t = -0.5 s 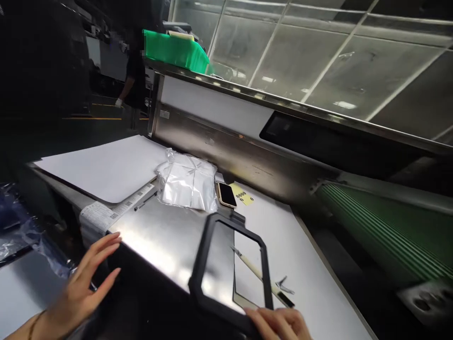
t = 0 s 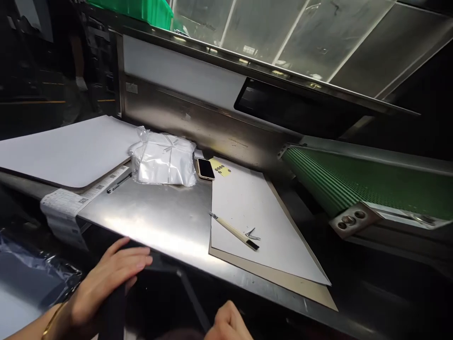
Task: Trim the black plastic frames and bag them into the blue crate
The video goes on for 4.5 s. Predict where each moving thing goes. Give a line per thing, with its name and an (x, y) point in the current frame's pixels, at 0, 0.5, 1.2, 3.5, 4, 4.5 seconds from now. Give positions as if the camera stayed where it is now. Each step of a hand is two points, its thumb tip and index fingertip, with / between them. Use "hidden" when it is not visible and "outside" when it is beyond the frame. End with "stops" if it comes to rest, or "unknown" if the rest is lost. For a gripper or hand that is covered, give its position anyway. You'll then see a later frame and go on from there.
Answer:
black plastic frame: (157, 304) (163, 314) (170, 328) (163, 314) (161, 317) (164, 306)
metal nail clipper: (251, 234) (251, 234) (235, 287) hidden hidden (214, 337)

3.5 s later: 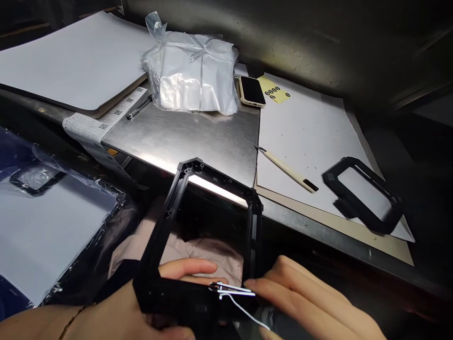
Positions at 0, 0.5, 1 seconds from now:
left hand: (194, 337)/(207, 266) (190, 329)/(211, 262) (199, 305)/(209, 263)

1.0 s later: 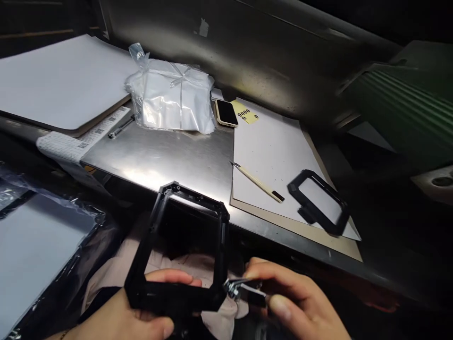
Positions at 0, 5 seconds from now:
metal nail clipper: (245, 290) (265, 178)
right hand: (261, 295)/(240, 283) (179, 183)/(185, 197)

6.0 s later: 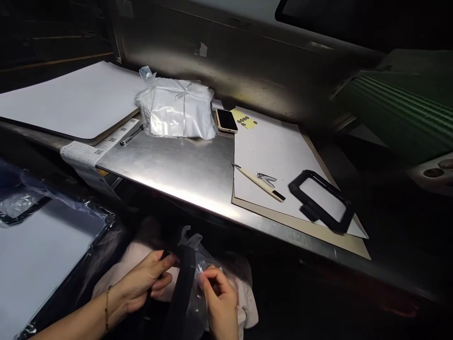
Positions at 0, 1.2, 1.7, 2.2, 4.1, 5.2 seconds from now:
black plastic frame: (183, 291) (173, 304) (148, 310) (159, 287) (197, 297) outside
clear plastic bag: (198, 279) (203, 246) (197, 306) (167, 265) (201, 286) outside
left hand: (180, 254)/(177, 265) (186, 250)/(186, 241) (168, 262)/(164, 269) (153, 268)/(148, 289) (168, 289)/(169, 296) unknown
right hand: (200, 270)/(200, 281) (196, 248)/(196, 267) unknown

